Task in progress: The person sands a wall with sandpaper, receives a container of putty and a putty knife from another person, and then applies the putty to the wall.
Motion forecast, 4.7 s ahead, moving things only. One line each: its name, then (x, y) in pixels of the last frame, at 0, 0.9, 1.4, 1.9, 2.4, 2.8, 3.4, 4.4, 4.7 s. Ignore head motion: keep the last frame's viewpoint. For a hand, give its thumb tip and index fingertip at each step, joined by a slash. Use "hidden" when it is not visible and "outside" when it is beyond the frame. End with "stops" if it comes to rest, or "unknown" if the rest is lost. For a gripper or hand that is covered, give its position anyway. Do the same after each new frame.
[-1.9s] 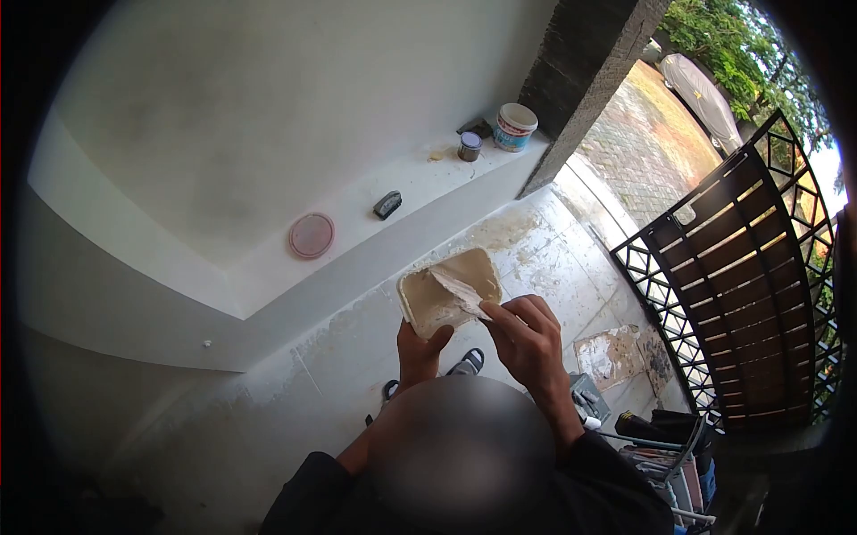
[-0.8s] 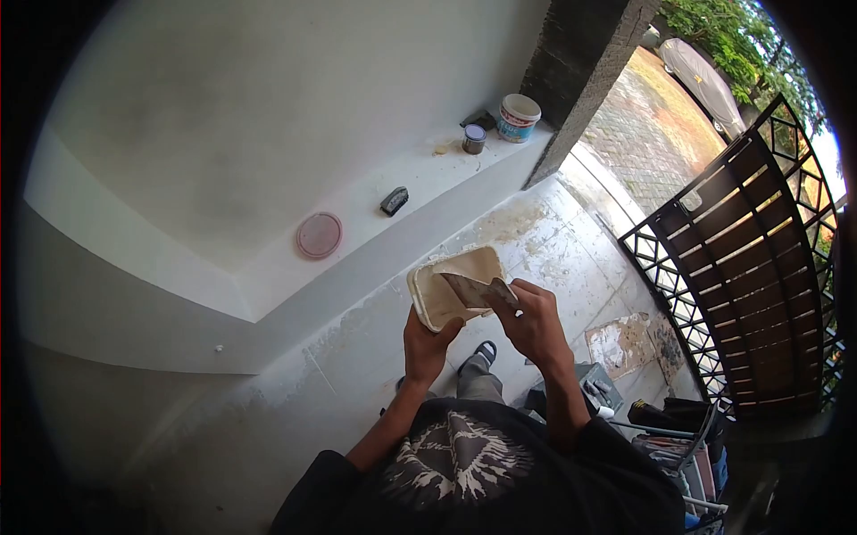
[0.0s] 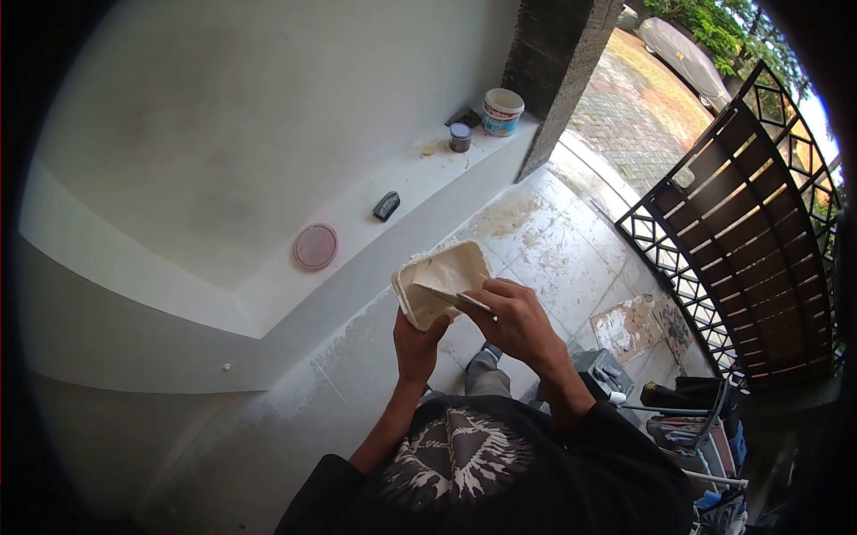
cream plastic putty container: (442, 284) (431, 290) (429, 290) (439, 292) (450, 286) (451, 288) (438, 289) (418, 286) (414, 288)
putty knife: (453, 298) (441, 299) (439, 301) (448, 299) (464, 290) (461, 298) (447, 299) (432, 277) (420, 297)
left hand: (446, 315)/(430, 296) (433, 315)/(421, 303) (433, 317)/(421, 305) (439, 320)/(427, 303) (450, 313)/(439, 299) (450, 315)/(439, 302) (436, 315)/(427, 300) (417, 315)/(405, 298) (422, 314)/(405, 300)
right hand: (468, 305)/(467, 297) (456, 303)/(455, 296) (454, 304)/(455, 299) (466, 309)/(465, 301) (477, 310)/(479, 304) (478, 312)/(477, 303) (463, 308)/(460, 301) (456, 298)/(449, 285) (448, 317)/(437, 298)

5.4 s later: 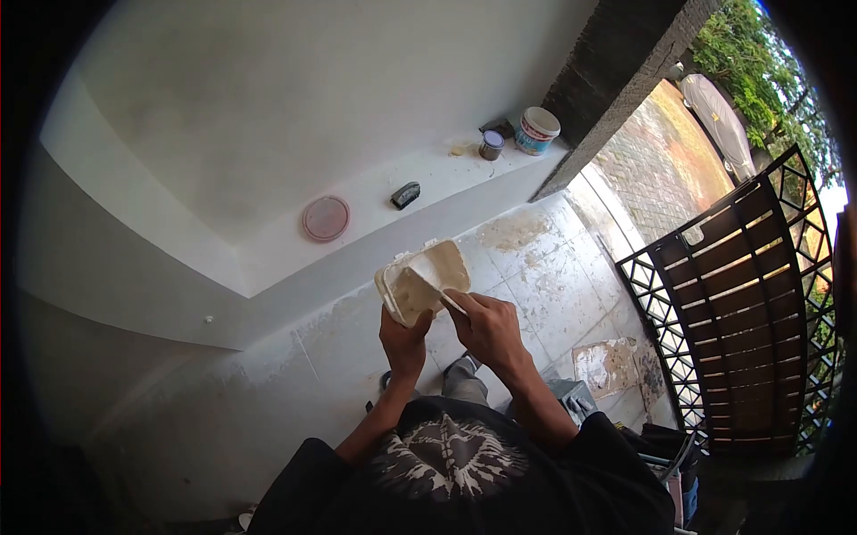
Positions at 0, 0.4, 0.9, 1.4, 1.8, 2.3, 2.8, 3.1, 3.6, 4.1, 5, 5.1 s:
cream plastic putty container: (422, 281) (425, 280) (434, 293) (439, 303) (445, 303) (446, 303) (446, 300) (441, 297) (427, 292) (431, 298) stops
putty knife: (434, 281) (439, 284) (468, 290) (462, 295) (471, 295) (464, 296) (461, 292) (461, 287) (437, 305) (446, 299) (460, 297) (469, 291)
left hand: (433, 309)/(409, 291) (432, 308)/(411, 292) (426, 321)/(415, 299) (427, 328)/(418, 303) (439, 330)/(426, 303) (438, 329)/(427, 303) (436, 325)/(427, 303) (431, 322)/(422, 302) (426, 320)/(411, 304) (429, 328)/(415, 309) stops
right hand: (453, 310)/(448, 292) (452, 308)/(447, 291) (487, 293)/(487, 296) (475, 301)/(478, 295) (484, 298)/(490, 302) (478, 298)/(484, 299) (473, 296)/(481, 301) (471, 292)/(476, 295) (451, 314)/(450, 310) (460, 306)/(461, 305) (477, 297)/(480, 301) (477, 297)/(482, 300)

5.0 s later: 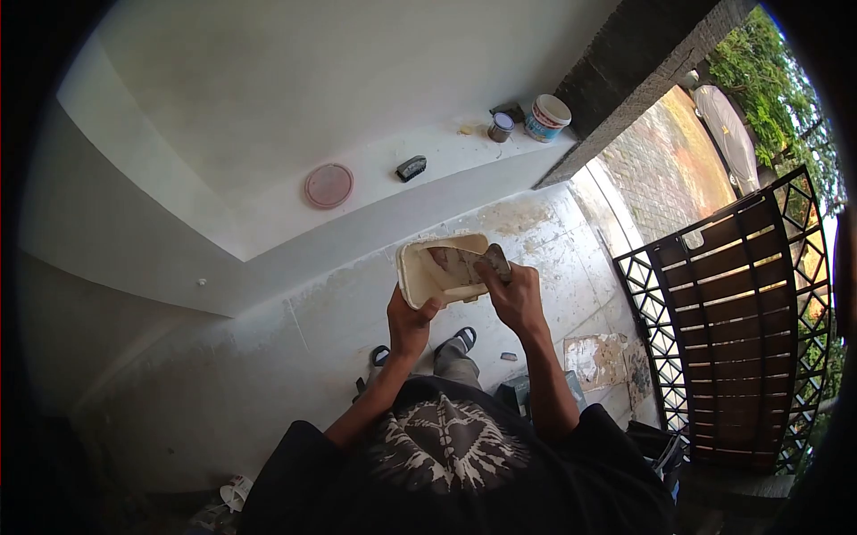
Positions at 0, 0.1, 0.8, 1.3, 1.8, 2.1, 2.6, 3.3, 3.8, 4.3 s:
putty knife: (469, 263) (478, 258) (467, 258) (464, 254) (461, 256) (462, 253) (464, 249) (453, 256) stops
right hand: (487, 265)/(489, 270) (486, 265)/(490, 270) (478, 262)/(484, 270) (475, 258)/(480, 265) (473, 257)/(480, 265) (472, 254)/(479, 262) (474, 252)/(478, 258) (468, 256)/(474, 264) stops

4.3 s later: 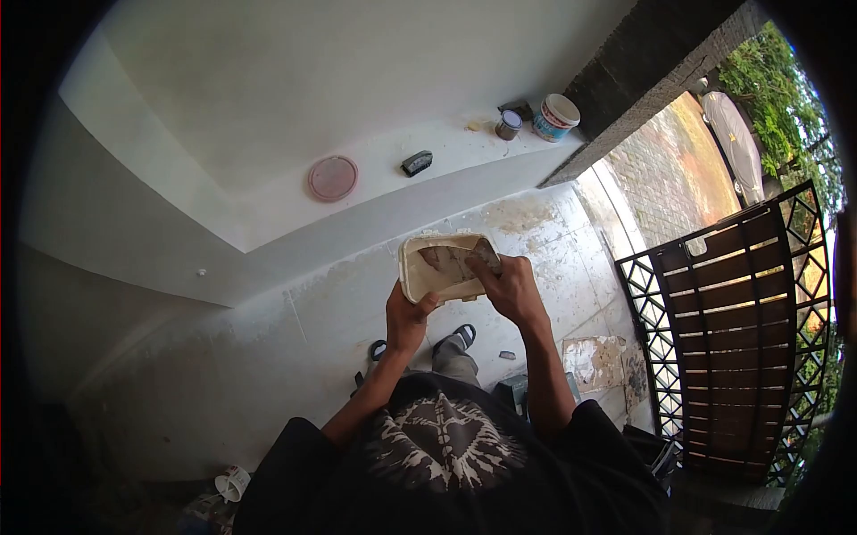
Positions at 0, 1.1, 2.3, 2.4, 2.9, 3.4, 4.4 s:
cream plastic putty container: (446, 267) (425, 258) (449, 165) (454, 159) (448, 141) (442, 132) (440, 31)
putty knife: (459, 261) (481, 256) (503, 150) (510, 140) (506, 105) (494, 96) outside
left hand: (435, 292)/(426, 273) (419, 281)/(409, 266) (445, 177)/(435, 180) (450, 170)/(441, 174) (446, 154)/(444, 158) (437, 143)/(435, 147) (430, 36)/(428, 49)
right hand: (474, 262)/(479, 266) (494, 263)/(495, 264) (530, 147)/(522, 171) (535, 137)/(531, 159) (524, 108)/(529, 124) (512, 98)/(515, 111) outside

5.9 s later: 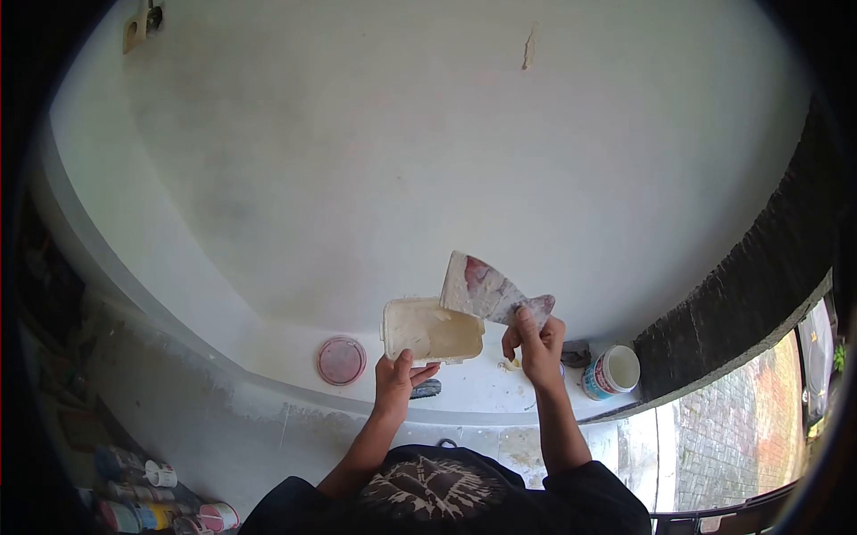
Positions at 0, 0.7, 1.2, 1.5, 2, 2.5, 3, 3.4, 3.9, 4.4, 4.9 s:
cream plastic putty container: (433, 330) (413, 335) (410, 332) (406, 334) (403, 340) (404, 342) (399, 343) (357, 359) (300, 369) (311, 359) (303, 357)
putty knife: (491, 293) (448, 349) (430, 353) (425, 356) (437, 375) (464, 360) (584, 214) (588, 106) (603, 82) (532, 68) (546, 92)
left hand: (406, 345)/(416, 339) (394, 356)/(395, 341) (394, 353)/(393, 341) (398, 360)/(391, 344) (395, 363)/(384, 348) (392, 364)/(386, 350) (379, 363)/(375, 351) (341, 379)/(343, 372) (290, 390)/(297, 384) (297, 379)/(304, 375) (288, 377)/(293, 372)
right hand: (522, 310)/(515, 334) (485, 373)/(468, 352) (471, 380)/(446, 352) (466, 379)/(441, 355) (478, 389)/(451, 372) (490, 372)/(477, 357) (595, 256)/(583, 265) (585, 143)/(571, 134) (588, 111)/(594, 99) (547, 104)/(542, 69) (563, 126)/(558, 90)

